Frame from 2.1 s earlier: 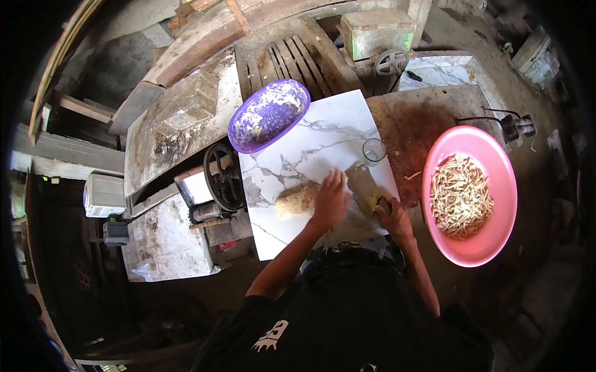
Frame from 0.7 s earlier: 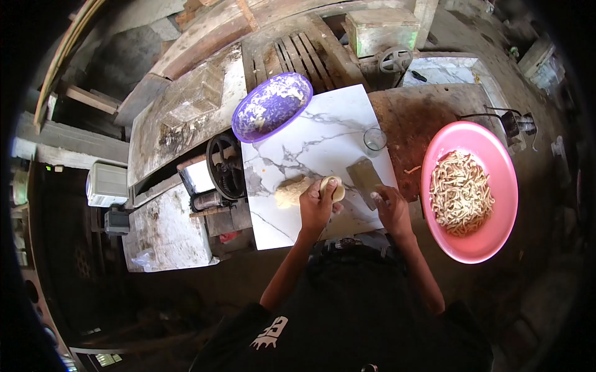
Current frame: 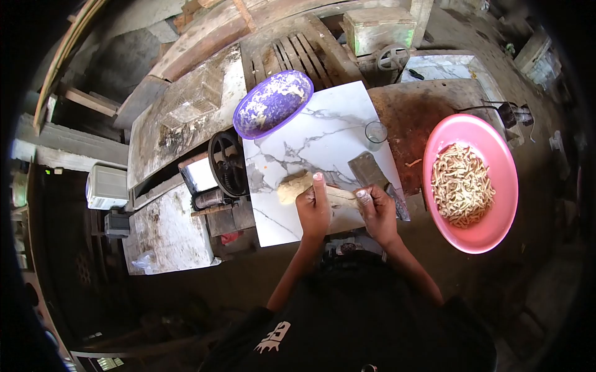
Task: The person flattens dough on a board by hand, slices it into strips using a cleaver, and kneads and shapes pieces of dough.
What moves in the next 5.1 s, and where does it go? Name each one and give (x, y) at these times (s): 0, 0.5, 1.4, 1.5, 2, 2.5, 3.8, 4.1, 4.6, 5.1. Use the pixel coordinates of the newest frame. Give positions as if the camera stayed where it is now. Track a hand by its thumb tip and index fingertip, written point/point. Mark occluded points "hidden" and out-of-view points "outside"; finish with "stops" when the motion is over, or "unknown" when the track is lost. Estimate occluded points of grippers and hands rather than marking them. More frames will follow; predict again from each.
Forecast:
small dough piece: (342, 197) (301, 207) (252, 219) (258, 218) (264, 217) hidden (318, 207) (320, 206) stops
large dough lump: (294, 189) (294, 189) (301, 154) (297, 133) (320, 137) stops
left hand: (316, 176)/(334, 190) (305, 205)/(324, 203) (235, 209)/(254, 203) (244, 208)/(255, 200) (256, 201)/(262, 195) (267, 189)/(280, 205) (307, 163)/(307, 163) (305, 150)/(308, 151) (297, 139)/(306, 145) (302, 140)/(307, 143)
right hand: (359, 195)/(356, 194) (311, 224)/(308, 210) (287, 145)/(295, 147) (286, 132)/(292, 128) (296, 172)/(294, 164) (269, 223)/(274, 198) (321, 213)/(322, 198) (325, 210)/(323, 197) (326, 210)/(323, 193) (326, 209)/(323, 192)

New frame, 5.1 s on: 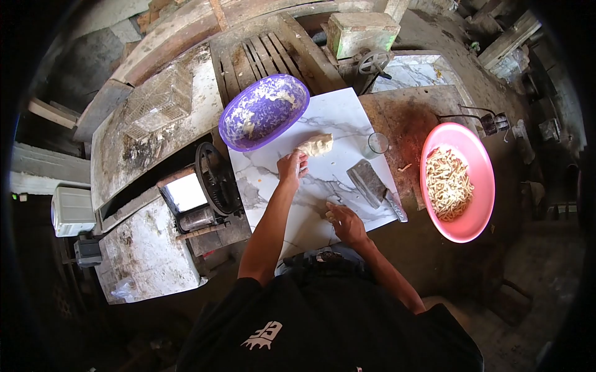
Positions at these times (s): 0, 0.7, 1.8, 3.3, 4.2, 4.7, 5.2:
small dough piece: (331, 216) (330, 215) (329, 216) (329, 216) (321, 216) (319, 236) (348, 210)
left hand: (300, 150)/(304, 154) (298, 152)/(304, 156) (294, 159)/(298, 160) (246, 189)/(256, 189) (315, 207)/(318, 210) (314, 218)/(313, 234) (297, 223)/(299, 225)
right hand: (332, 220)/(329, 204) (332, 219)/(330, 208) (332, 220)/(330, 207) (332, 219)/(329, 207) (319, 221)/(321, 215) (321, 241)/(322, 229) (352, 221)/(354, 203)

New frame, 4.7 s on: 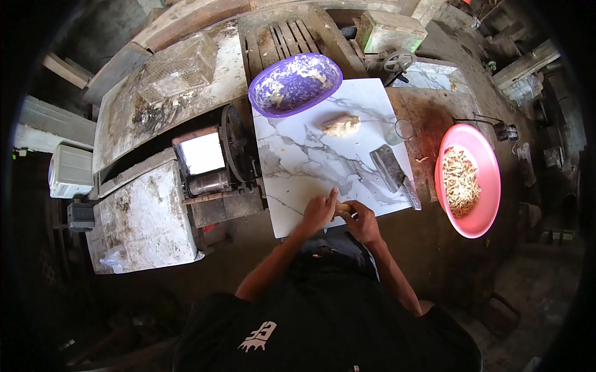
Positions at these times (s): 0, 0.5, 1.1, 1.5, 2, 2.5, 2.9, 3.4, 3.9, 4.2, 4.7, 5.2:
small dough piece: (342, 209) (369, 189) (338, 190) hidden hidden hidden hidden hidden (336, 181) (345, 184) (342, 180) (342, 188)
left hand: (337, 192)/(332, 209) (319, 195)/(319, 198) (312, 195)/(309, 191) (318, 211)/(309, 192) (329, 223)/(307, 195) (316, 189)/(299, 182) (317, 190)/(300, 181) (317, 191)/(301, 182) (348, 189)/(333, 176) (346, 189)/(345, 185) (341, 184)/(337, 178) (342, 206)/(335, 186)
right hand: (342, 214)/(345, 203) (370, 201)/(375, 184) (360, 177)/(359, 167) (310, 190)/(314, 166) (310, 157)/(316, 138) (336, 174)/(330, 159) (318, 171)/(318, 150) (306, 158)/(301, 139) (332, 134)/(321, 133) (343, 149)/(332, 153) (346, 176)/(345, 170) (346, 188)/(349, 183)

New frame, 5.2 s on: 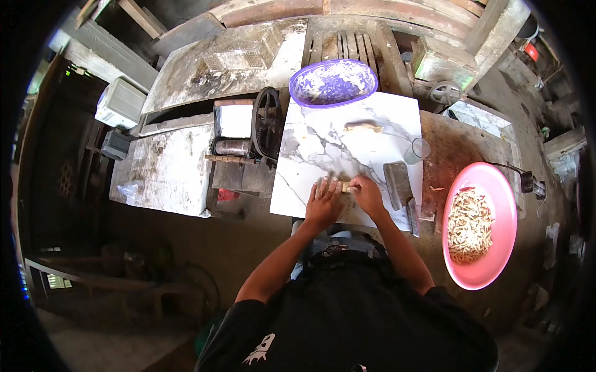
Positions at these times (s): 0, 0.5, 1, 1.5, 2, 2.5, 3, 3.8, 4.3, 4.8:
small dough piece: (345, 187) (342, 182) (342, 181) (343, 183) (340, 183) (337, 187) (335, 184) (336, 184) (336, 185) (332, 190)
clear drinking glass: (417, 151) (417, 151) (417, 151) (417, 151) (412, 146) (339, 182) (334, 170) (328, 180) (328, 165) (329, 166)
left hand: (340, 204)/(339, 183) (331, 188)/(327, 168) (338, 203)/(333, 179) (360, 210)/(348, 184) (359, 208)/(351, 182) (352, 211)/(339, 191) (358, 211)/(341, 192) (360, 217)/(344, 196) (359, 217)/(343, 194) (336, 201)/(325, 194)
right hand: (349, 188)/(353, 184) (358, 182)/(357, 169) (352, 189)/(350, 175) (399, 175)/(417, 170) (398, 150)/(414, 140) (334, 184)/(337, 161) (330, 167)/(337, 165) (326, 173)/(330, 169) (320, 160)/(327, 157) (320, 173)/(325, 161)

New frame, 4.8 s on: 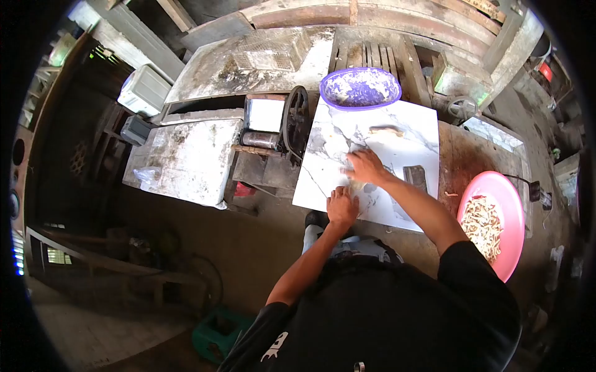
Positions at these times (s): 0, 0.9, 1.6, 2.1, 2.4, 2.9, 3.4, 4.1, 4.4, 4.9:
small dough piece: (355, 186) (367, 173) (365, 173) (375, 171) (382, 173) (370, 172) (368, 173) (366, 175) stops
clear drinking glass: (354, 163) (414, 205) (408, 212) (410, 212) (412, 213) (409, 178) (359, 166) (353, 153) (352, 163) (355, 154)
left hand: (358, 197)/(348, 190) (358, 175)/(353, 174) (364, 185)/(359, 188) (372, 166)/(370, 170) (378, 166)/(373, 170) (378, 202)/(373, 176) (381, 205)/(366, 184) stops
right hand: (345, 168)/(351, 158) (415, 196)/(422, 189) (408, 204)/(414, 198) (410, 204)/(416, 198) (413, 204)/(418, 199) (406, 169)/(405, 167) (353, 164)/(359, 157) (349, 153)/(354, 152) (349, 158)/(353, 154) (351, 152)/(354, 147)

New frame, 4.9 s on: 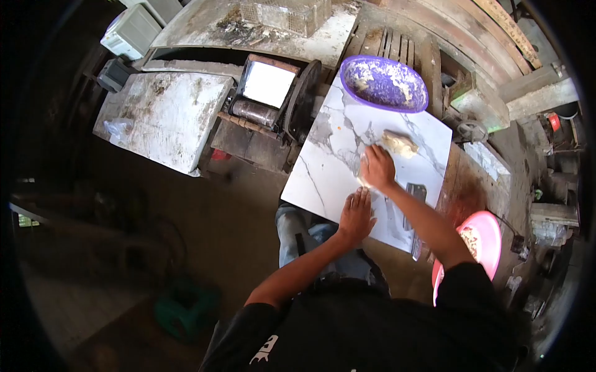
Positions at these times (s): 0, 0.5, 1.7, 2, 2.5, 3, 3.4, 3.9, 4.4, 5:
small dough piece: (364, 182) (361, 178) (378, 171) (367, 173) stops
clear drinking glass: (367, 162) (361, 165) (416, 198) (410, 194) (373, 169) (368, 174) (369, 186) (369, 167) (366, 164) (360, 201)
left hand: (374, 219)/(367, 193) (372, 210)/(366, 185) (385, 185)/(388, 170) (383, 194)/(385, 172) (361, 196)/(343, 163) unknown
right hand: (362, 157)/(367, 152) (353, 163)/(363, 152) (422, 185)/(419, 184) (417, 181)/(414, 181) (368, 164)/(375, 159) (366, 165)/(370, 168) (367, 173)/(372, 173) (369, 157)/(372, 159) (365, 152)/(368, 159) (344, 212)/(357, 193)

